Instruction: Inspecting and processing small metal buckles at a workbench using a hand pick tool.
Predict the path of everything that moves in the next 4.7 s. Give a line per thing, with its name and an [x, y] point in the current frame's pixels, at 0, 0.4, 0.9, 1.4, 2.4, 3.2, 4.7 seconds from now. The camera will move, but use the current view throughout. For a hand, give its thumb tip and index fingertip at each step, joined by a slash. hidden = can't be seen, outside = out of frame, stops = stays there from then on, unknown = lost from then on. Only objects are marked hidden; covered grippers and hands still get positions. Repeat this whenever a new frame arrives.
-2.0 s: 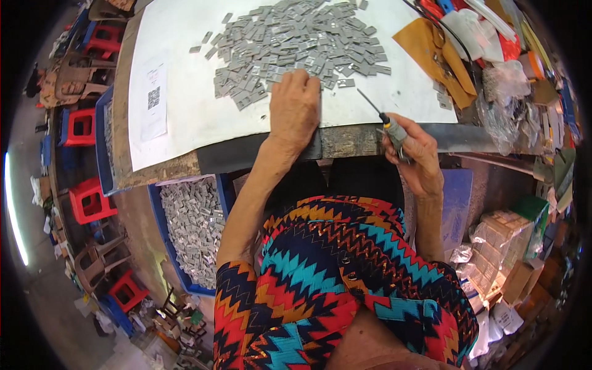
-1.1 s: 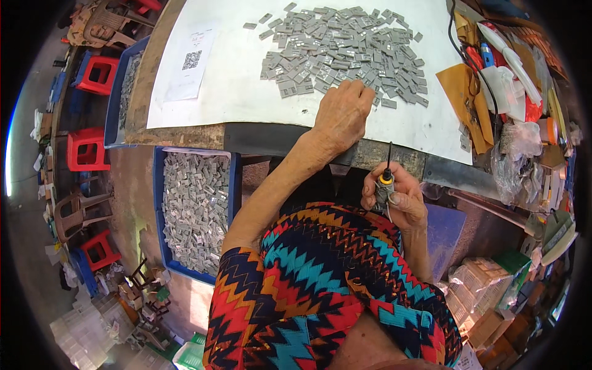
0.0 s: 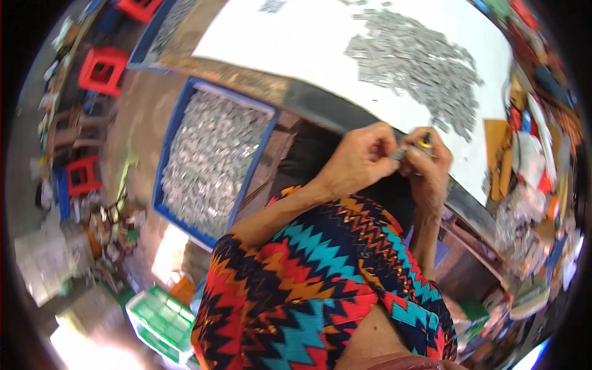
hand pick tool with wrapped grey handle: [425, 145] [412, 135] [420, 137] [408, 151] [405, 150] [397, 150] [403, 158]
small grey metal buckle: [399, 154] [390, 142] [389, 123] [386, 109] [384, 107] [378, 105] hidden
left hand: [394, 168]/[390, 157] [390, 150]/[389, 144] [392, 131]/[395, 122] [390, 114]/[393, 107] [383, 112]/[388, 107] [376, 113]/[378, 105] [352, 66]/[351, 71]
right hand: [405, 149]/[407, 140] [397, 142]/[402, 131] [407, 142]/[406, 133] [403, 160]/[406, 135] [397, 159]/[406, 136] [389, 161]/[402, 134] [408, 165]/[394, 141]

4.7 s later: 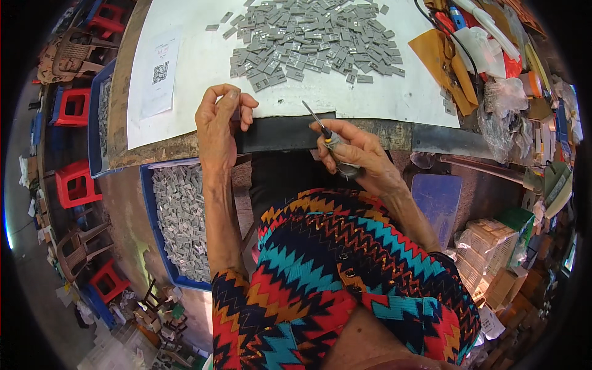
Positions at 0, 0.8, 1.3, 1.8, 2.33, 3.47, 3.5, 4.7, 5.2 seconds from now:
hand pick tool with wrapped grey handle: [331, 142] [327, 153] [327, 152] [324, 127] [321, 126] [308, 127] [310, 127] [324, 136] [324, 136]
small grey metal buckle: hidden [268, 97] [265, 98] [268, 86] [282, 94] [279, 95] [280, 95] hidden hidden
left hand: [235, 90]/[240, 93] [261, 100]/[259, 91] [263, 101]/[262, 90] [273, 91]/[267, 83] [283, 100]/[286, 90] [277, 106]/[277, 91] [277, 105]/[277, 91] [263, 89]/[264, 78] [263, 94]/[256, 87]
right hand: [335, 147]/[315, 129] [326, 159]/[311, 144] [328, 159]/[310, 145] [322, 139]/[311, 111] [318, 140]/[308, 108] [308, 139]/[299, 111] [308, 138]/[299, 110] [322, 147]/[311, 123] [321, 147]/[310, 120]

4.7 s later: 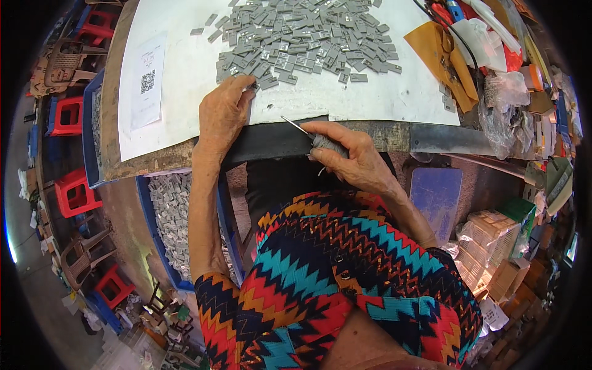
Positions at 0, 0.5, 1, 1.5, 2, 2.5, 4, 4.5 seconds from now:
hand pick tool with wrapped grey handle: [317, 141] [317, 140] [317, 140] [328, 129] [325, 133] [323, 137] [308, 139] [307, 158]
small grey metal buckle: [252, 87] [252, 90] [249, 88] [271, 94] [278, 100] [283, 104] [269, 106] hidden
left hand: [251, 93]/[252, 81] [253, 97]/[245, 90] [251, 97]/[240, 91] [263, 104]/[274, 87] [279, 107]/[279, 100] [287, 111]/[287, 99] [266, 115]/[268, 103] [181, 208]/[180, 204]
right hand: [315, 153]/[302, 127] [313, 153]/[301, 125] [313, 152]/[300, 125] [322, 143]/[313, 115] [322, 149]/[312, 115] [320, 150]/[310, 119] [302, 150]/[290, 124] [306, 171]/[294, 149]

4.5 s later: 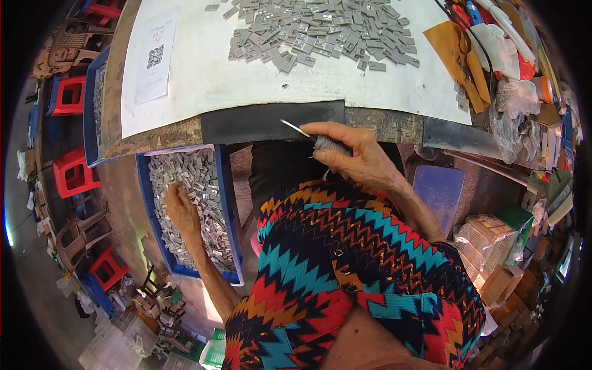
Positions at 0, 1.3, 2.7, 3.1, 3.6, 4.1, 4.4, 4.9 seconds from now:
hand pick tool with wrapped grey handle: [321, 142] [354, 120] [334, 121] [324, 121] [330, 115] [341, 127] stops
small grey metal buckle: hidden [291, 67] [302, 88] [301, 89] [293, 74] hidden hidden hidden
left hand: [182, 189]/[181, 184] [295, 71]/[285, 63] [301, 95]/[302, 80] [298, 97]/[300, 80] [292, 81]/[294, 64] [269, 65]/[270, 55] [279, 70]/[281, 54] [277, 73]/[276, 61]
right hand: [319, 156]/[308, 132] [349, 140]/[340, 110] [336, 135]/[327, 103] [326, 141]/[322, 107] [328, 122]/[318, 92] [338, 137]/[328, 110] stops

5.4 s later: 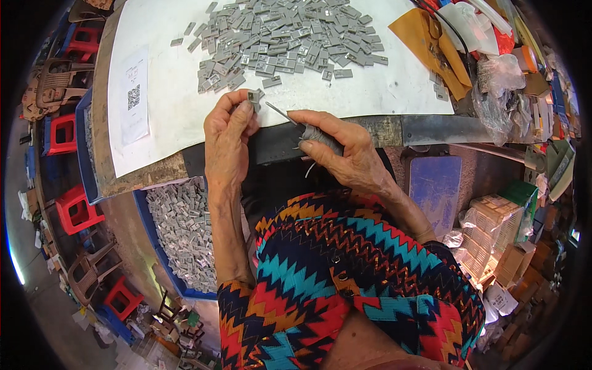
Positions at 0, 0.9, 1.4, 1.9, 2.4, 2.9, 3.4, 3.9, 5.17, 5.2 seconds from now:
hand pick tool with wrapped grey handle: [308, 131] [305, 138] [305, 138] [305, 139] [275, 123] [270, 125] [266, 171] [310, 155] [306, 142] [306, 143]
small grey metal buckle: [253, 97] [264, 107] [264, 110] [266, 111] [264, 111] hidden hidden hidden hidden hidden
small grey metal buckle: hidden [256, 96] [256, 96] [256, 96] [256, 96] [256, 96] [256, 96] [256, 96] [262, 111] [262, 112]
left hand: [248, 103]/[254, 94] [265, 114]/[262, 102] [267, 116]/[267, 100] [268, 119]/[268, 104] [262, 122]/[259, 106] [257, 125]/[254, 109] [184, 190]/[179, 178] [196, 167]/[194, 158] [262, 116]/[268, 104] [262, 116]/[268, 105]
right hand: [307, 146]/[293, 115] [303, 153]/[291, 123] [304, 154]/[291, 125] [304, 153]/[293, 126] [303, 157]/[286, 126] [298, 156]/[280, 128] [271, 184]/[250, 160] [309, 168]/[298, 143] [308, 155]/[291, 123] [307, 156]/[290, 124]

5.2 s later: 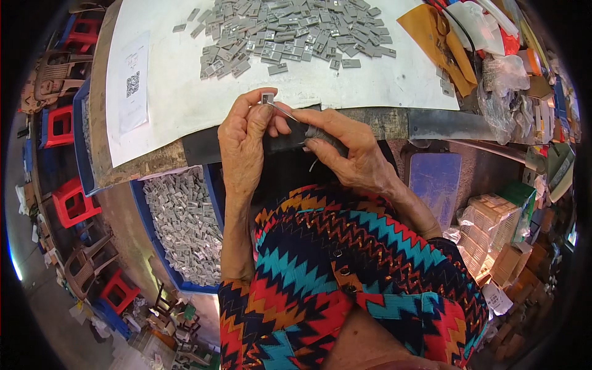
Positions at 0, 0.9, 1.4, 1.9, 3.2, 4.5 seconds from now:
hand pick tool with wrapped grey handle: [313, 131] [305, 133] [301, 132] [316, 123] [334, 132] [326, 127]
small grey metal buckle: [267, 99] [271, 101] [272, 98] [254, 84] hidden hidden
small grey metal buckle: [278, 68] [278, 68] [278, 68] [278, 68] [280, 70] [285, 97]
left hand: [267, 103]/[273, 92] [271, 114]/[268, 95] [267, 115]/[269, 90] [257, 92]/[261, 81] [279, 76]/[279, 67] [287, 104]/[287, 90]
right hand: [314, 145]/[297, 111] [313, 147]/[298, 119] [307, 148]/[297, 121] [313, 132]/[299, 108] [333, 145]/[323, 123] [328, 136]/[315, 112]

